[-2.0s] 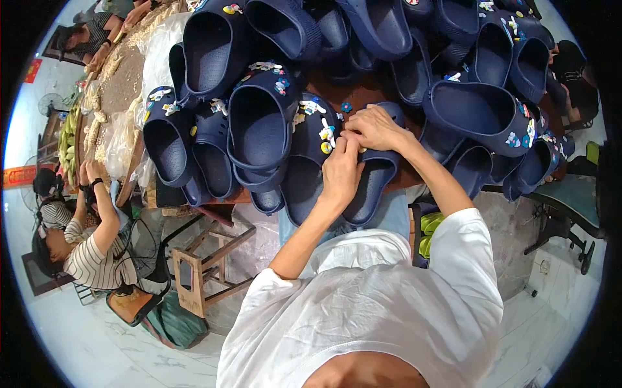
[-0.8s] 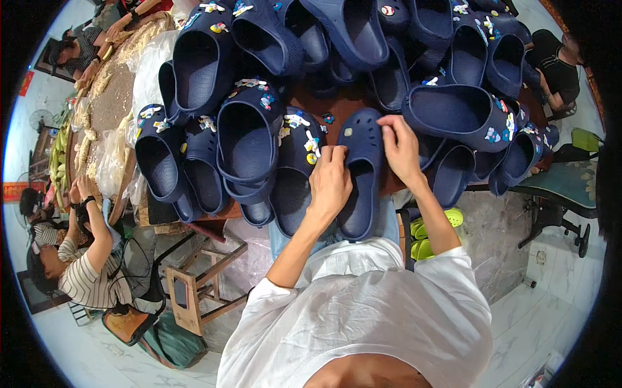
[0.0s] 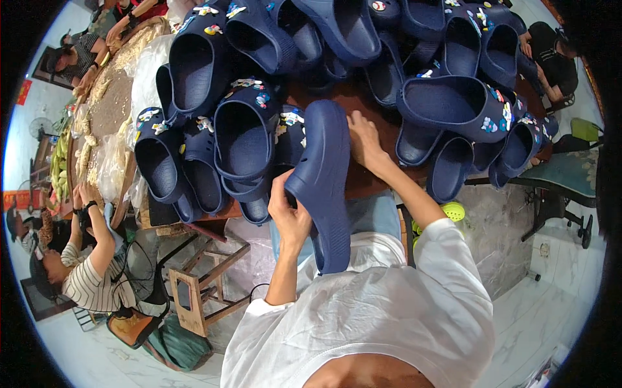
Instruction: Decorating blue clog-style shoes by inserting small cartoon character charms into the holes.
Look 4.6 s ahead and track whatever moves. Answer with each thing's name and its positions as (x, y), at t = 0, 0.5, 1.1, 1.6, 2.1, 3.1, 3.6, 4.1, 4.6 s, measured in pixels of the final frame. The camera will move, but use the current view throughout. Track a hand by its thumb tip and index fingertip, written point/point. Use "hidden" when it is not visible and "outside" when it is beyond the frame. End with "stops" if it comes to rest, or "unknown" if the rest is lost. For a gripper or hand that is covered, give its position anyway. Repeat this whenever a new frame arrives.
navy clog with a few small round charms: (324, 179) (361, 177) (372, 157) (367, 159) (370, 155) (364, 168) (473, 79) (460, 36) (462, 36)
navy clog with heel strap: (245, 139) (245, 139) (245, 139) (245, 139) (247, 137) (255, 148) (298, 151) (358, 163) (360, 162)
navy clog with white cartoon charms: (289, 145) (289, 145) (289, 145) (289, 145) (297, 169) (292, 166) stops
white cartoon character charm: (247, 82) (247, 82) (247, 82) (247, 82) (247, 82) (266, 86) (312, 79) (366, 104) (370, 114)
left hand: (301, 188)/(296, 173) (339, 180)/(347, 156) (378, 167)/(365, 142) (309, 190)/(305, 184) (275, 178)/(244, 158) (270, 208)/(247, 204) (315, 228)/(289, 225) (368, 231)/(354, 227) (365, 228)/(356, 217)
right hand: (348, 133)/(345, 122) (398, 139)/(393, 128) (397, 157)/(393, 136) (384, 159)/(378, 136) (287, 176)/(284, 152) (392, 198)/(398, 183) (475, 136)/(493, 116) (484, 59)/(497, 55) (382, 145)/(381, 125)

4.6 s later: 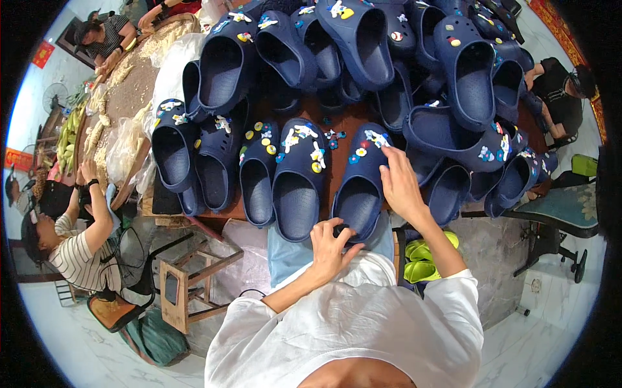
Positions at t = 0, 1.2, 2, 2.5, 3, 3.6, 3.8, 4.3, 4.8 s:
white cartoon character charm: (376, 139) hidden hidden hidden hidden (334, 127) stops
left hand: (360, 245)/(352, 233) (362, 143)/(361, 132) (360, 140)/(353, 132) (361, 140)/(346, 131) (356, 138)/(348, 129) (355, 139)/(341, 130) (360, 152)/(339, 146) (360, 151)/(344, 150) (349, 150)/(341, 149)
right hand: (384, 167)/(385, 149) (368, 143)/(370, 135) (374, 143)/(378, 140) (376, 147)/(387, 147) (362, 134)/(366, 131) (365, 130)/(368, 124) (375, 152)/(389, 146) stops

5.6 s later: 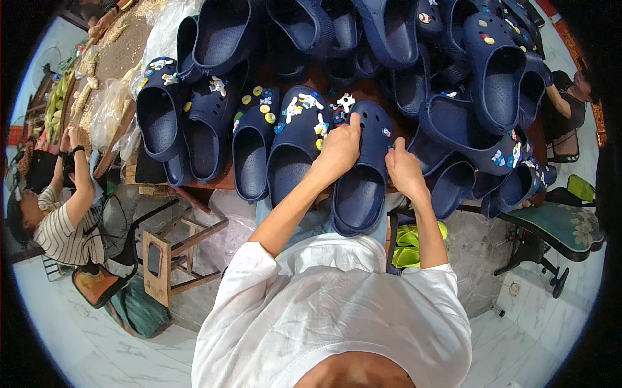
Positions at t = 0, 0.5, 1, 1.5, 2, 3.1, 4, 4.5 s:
left hand: (348, 138)/(351, 126) (343, 119)/(344, 111) (386, 172)/(385, 158) (386, 171)/(383, 162) (389, 165)/(384, 159) (391, 153)/(387, 149) (373, 152)/(374, 145) (375, 208)/(380, 157)
right hand: (389, 149)/(395, 149) (391, 148)/(393, 149) (393, 142)/(395, 144) (375, 102)/(371, 103) (375, 97)/(374, 95) (380, 128)/(387, 126) (377, 121)/(387, 128) (355, 86)/(367, 94)

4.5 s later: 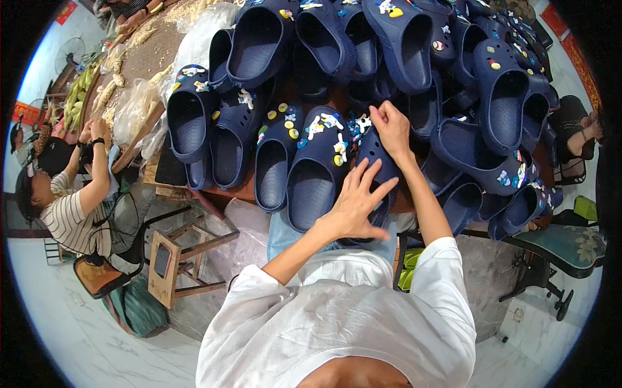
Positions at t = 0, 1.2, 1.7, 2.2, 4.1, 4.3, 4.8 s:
navy clog with heel strap: (372, 179) (372, 185) (370, 186) (383, 182) (448, 70) stops
navy clog with white cartoon charms: (318, 169) (318, 169) (318, 169) (318, 169) (330, 175) (326, 175) (324, 189)
yellow round charm: (338, 160) hidden hidden hidden (350, 164) (349, 167) (348, 173)
left hand: (386, 224)/(393, 175) (380, 179)/(376, 173) (380, 208)/(382, 187) (385, 229)/(387, 202) (330, 170)/(322, 155) (331, 154)/(316, 133) (345, 152)/(348, 131)
right hand: (372, 109)/(382, 117) (356, 237)/(367, 226) (358, 239)/(363, 228) (371, 251)/(383, 233) (347, 167)/(358, 154) (341, 160)/(354, 149) (345, 165)/(352, 150)

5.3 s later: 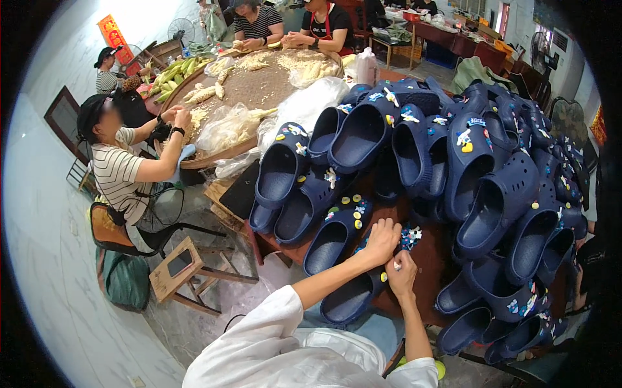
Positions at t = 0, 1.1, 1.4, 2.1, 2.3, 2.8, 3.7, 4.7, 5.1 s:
yellow round charm: (384, 276) (383, 278) (391, 274) (406, 262) (406, 264) (431, 267) stops
left hand: (395, 242)/(396, 230) (392, 239)/(390, 225) (389, 247)/(383, 223) (374, 232)/(376, 227) (377, 232)/(379, 226) (409, 258)/(417, 239) (357, 245)/(357, 243) (366, 266)/(370, 252) (335, 266)/(334, 255)
right hand: (390, 259)/(396, 261) (399, 261)/(408, 254) (380, 270)/(391, 266) (411, 258)/(416, 254) (403, 265)/(409, 259) (407, 282)/(412, 274) (366, 293)/(384, 277) (344, 319)/(360, 309) (361, 320)/(373, 308)

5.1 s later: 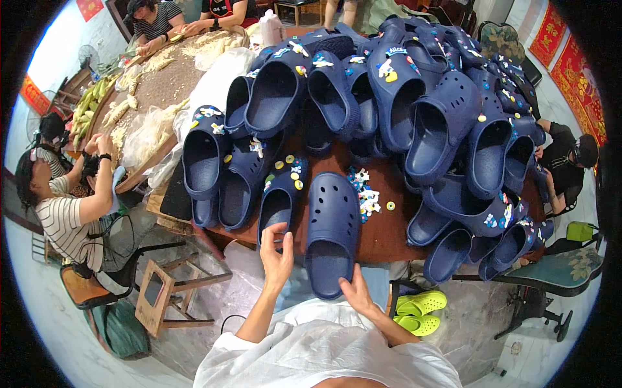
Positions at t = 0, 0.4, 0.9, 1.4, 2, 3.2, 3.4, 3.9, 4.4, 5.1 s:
navy clog with white cartoon charms: (331, 234) (371, 164) (351, 81) (347, 77) (352, 99) stops
navy clog with yellow round charms: (283, 199) (279, 204) (280, 201) (282, 204) (292, 206) (323, 237) stops
left hand: (290, 235)/(285, 224) (296, 227)/(287, 213) (292, 222)/(286, 208) (299, 215)/(289, 199) (297, 218)/(291, 203) (326, 201)/(325, 183) (329, 199)/(330, 185) (330, 194)/(330, 187) (322, 193)/(328, 189) (354, 175)/(358, 169)
right hand: (340, 279)/(348, 263) (386, 216)/(389, 193) (374, 98)/(369, 103) (375, 82)/(363, 90) (367, 203)/(388, 184) (333, 193)/(332, 179) (334, 194)/(340, 183) (359, 189)/(366, 184) (341, 192)/(349, 191) (348, 208)/(349, 200)

